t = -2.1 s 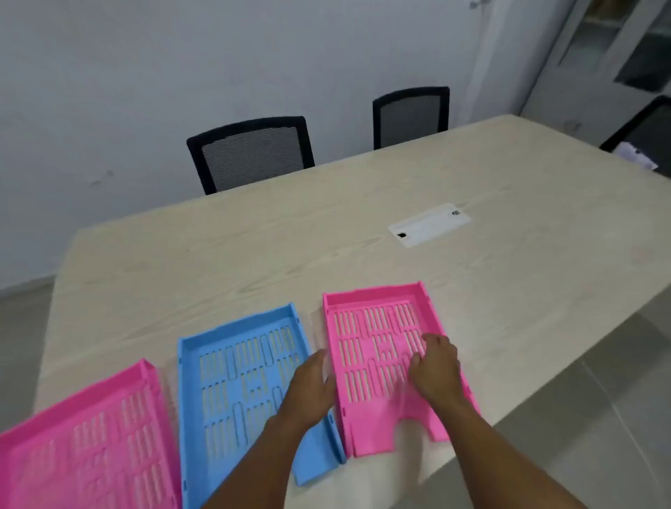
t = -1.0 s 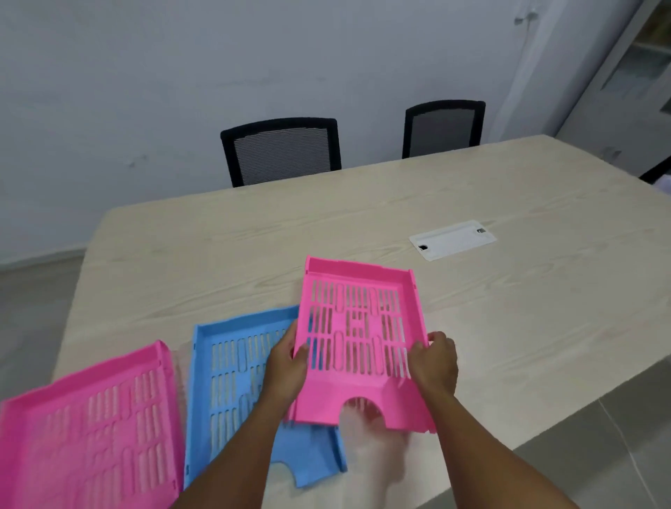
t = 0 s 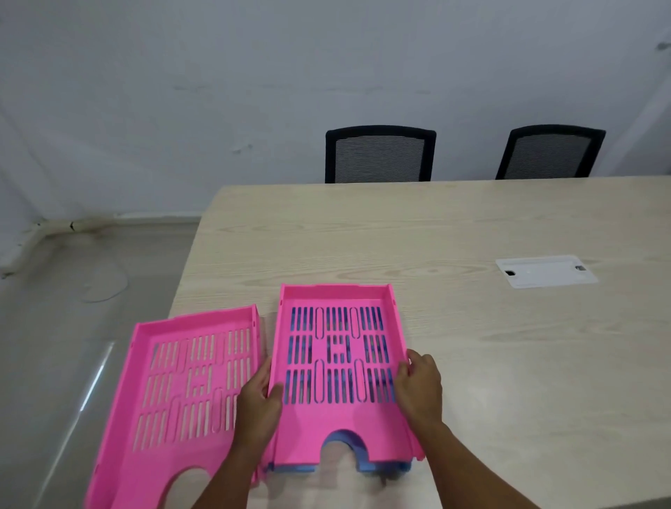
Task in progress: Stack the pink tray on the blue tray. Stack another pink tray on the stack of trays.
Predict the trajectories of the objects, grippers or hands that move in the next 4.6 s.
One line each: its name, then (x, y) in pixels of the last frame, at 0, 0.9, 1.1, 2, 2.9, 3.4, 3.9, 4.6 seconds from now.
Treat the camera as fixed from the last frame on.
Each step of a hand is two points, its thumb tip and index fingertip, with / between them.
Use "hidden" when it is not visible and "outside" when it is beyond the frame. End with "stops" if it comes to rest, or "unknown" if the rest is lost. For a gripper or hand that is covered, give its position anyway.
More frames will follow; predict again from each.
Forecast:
pink slotted plastic tray: (197, 390) (197, 390) (197, 390) (197, 390) (183, 386) (210, 333) (329, 324) (345, 332)
left hand: (279, 389)/(270, 353) (285, 384)/(276, 355) (284, 378)/(277, 352) (160, 402)/(154, 381) (107, 446)/(104, 435) (126, 399)/(124, 379) (264, 380)/(262, 355) (288, 376)/(283, 355)
right hand: (406, 360)/(399, 361) (408, 354)/(396, 351) (407, 356)/(397, 354) (256, 345)/(260, 326) (222, 389)/(237, 365) (279, 337)/(280, 306) (408, 339)/(403, 311) (421, 346)/(417, 321)

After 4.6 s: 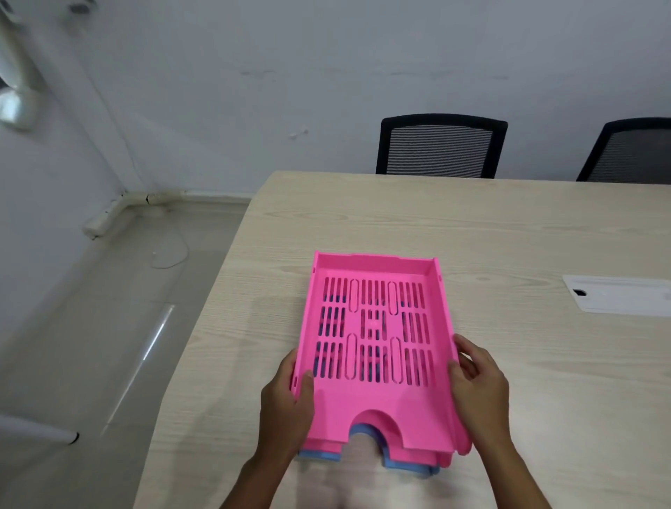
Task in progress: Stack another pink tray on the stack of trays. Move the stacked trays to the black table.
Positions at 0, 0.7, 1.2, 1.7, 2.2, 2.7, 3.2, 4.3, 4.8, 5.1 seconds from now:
pink slotted plastic tray: (372, 355) (372, 355) (372, 355) (369, 352) (350, 370) (250, 415) (90, 479) hidden hidden hidden
blue slotted plastic tray: (371, 370) (371, 370) (371, 370) (368, 368) (352, 386) (260, 428) (110, 489) outside outside outside
pink slotted plastic tray: (373, 333) (369, 334) (371, 335) (370, 335) (348, 352) (239, 401) (67, 473) outside outside outside
left hand: (307, 370)/(305, 348) (297, 372)/(299, 348) (300, 373)/(303, 353) (315, 354)/(324, 359) (292, 393)/(301, 388) (178, 491)/(195, 473) outside outside outside outside
right hand: (455, 363)/(454, 334) (449, 366)/(448, 338) (449, 362)/(451, 340) (434, 352)/(416, 357) (416, 364)/(401, 368) (303, 384)/(291, 395) (123, 436)/(124, 449) outside outside outside

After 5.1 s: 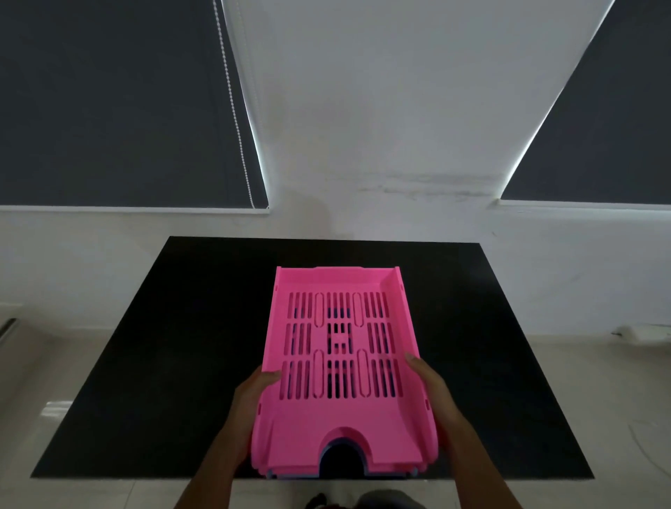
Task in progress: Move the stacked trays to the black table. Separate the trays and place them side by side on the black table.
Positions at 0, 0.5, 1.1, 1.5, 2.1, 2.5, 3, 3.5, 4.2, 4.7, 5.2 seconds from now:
blue slotted plastic tray: (340, 368) (336, 330) (340, 315) (338, 322) stops
pink slotted plastic tray: (340, 345) (336, 310) (339, 294) (343, 293) (432, 290) (466, 303) (464, 319) stops
left hand: (284, 380)/(293, 373) (287, 327)/(295, 326) (294, 307)/(285, 292) (299, 303)/(302, 282) (397, 299)/(385, 272) (444, 306)/(422, 278) (448, 316)/(426, 298) (439, 317)/(415, 300) (427, 298)/(413, 278) (347, 302)/(344, 282) (293, 318)/(298, 304)
right hand: (403, 359)/(389, 360) (393, 315)/(383, 318) (392, 295)/(387, 296) (398, 291)/(390, 280) (507, 292)/(494, 277) (544, 312)/(529, 294) (534, 326)/(523, 307) (526, 321)/(520, 306) (514, 302)/(511, 293) (427, 302)/(429, 292) (398, 322)/(392, 316)

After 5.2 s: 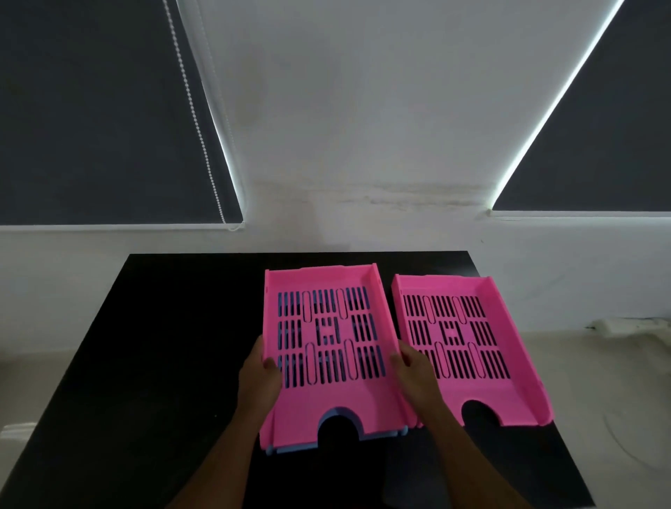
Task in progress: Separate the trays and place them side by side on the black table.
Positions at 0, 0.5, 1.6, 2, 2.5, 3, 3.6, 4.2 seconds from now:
pink slotted plastic tray: (329, 338) (284, 325) (183, 367) (185, 370) (187, 371) (187, 371) (206, 363) (209, 363)
left hand: (276, 356)/(282, 338) (215, 349)/(223, 328) (104, 394)/(116, 392) (113, 394)/(120, 390) (160, 378)/(142, 358) (272, 377)/(247, 349) (273, 383)/(263, 354) (273, 381)/(265, 354)
right hand: (394, 354)/(386, 345) (342, 338)/(332, 332) (227, 372)/(223, 353) (231, 383)/(226, 366) (266, 365)/(264, 347) (373, 357)/(379, 337) (395, 374)/(414, 351) (396, 373)/(400, 351)

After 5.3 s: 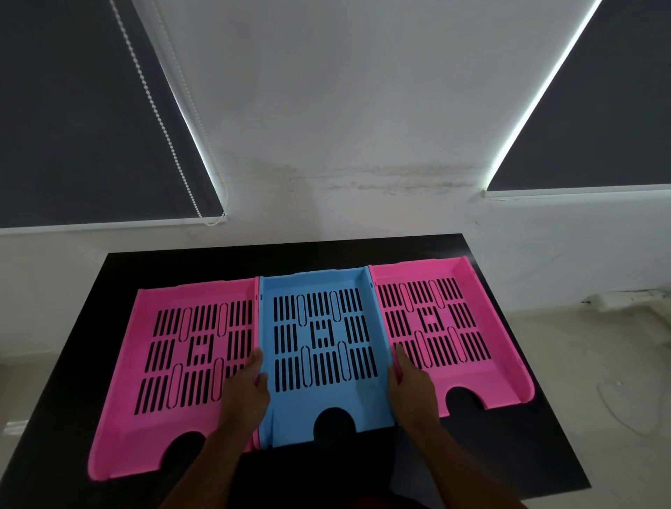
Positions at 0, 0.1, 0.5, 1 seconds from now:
pink slotted plastic tray: (200, 357) (201, 355) (205, 339) (210, 324)
blue slotted plastic tray: (323, 340) (323, 340) (324, 328) (325, 314)
pink slotted plastic tray: (432, 325) (432, 325) (432, 317) (430, 306)
left hand: (263, 376)/(254, 349) (263, 375)/(254, 349) (266, 358)/(258, 333) (269, 341)/(261, 318)
right hand: (390, 368)/(393, 345) (390, 367)/(391, 347) (391, 354)/(394, 334) (389, 340)/(393, 321)

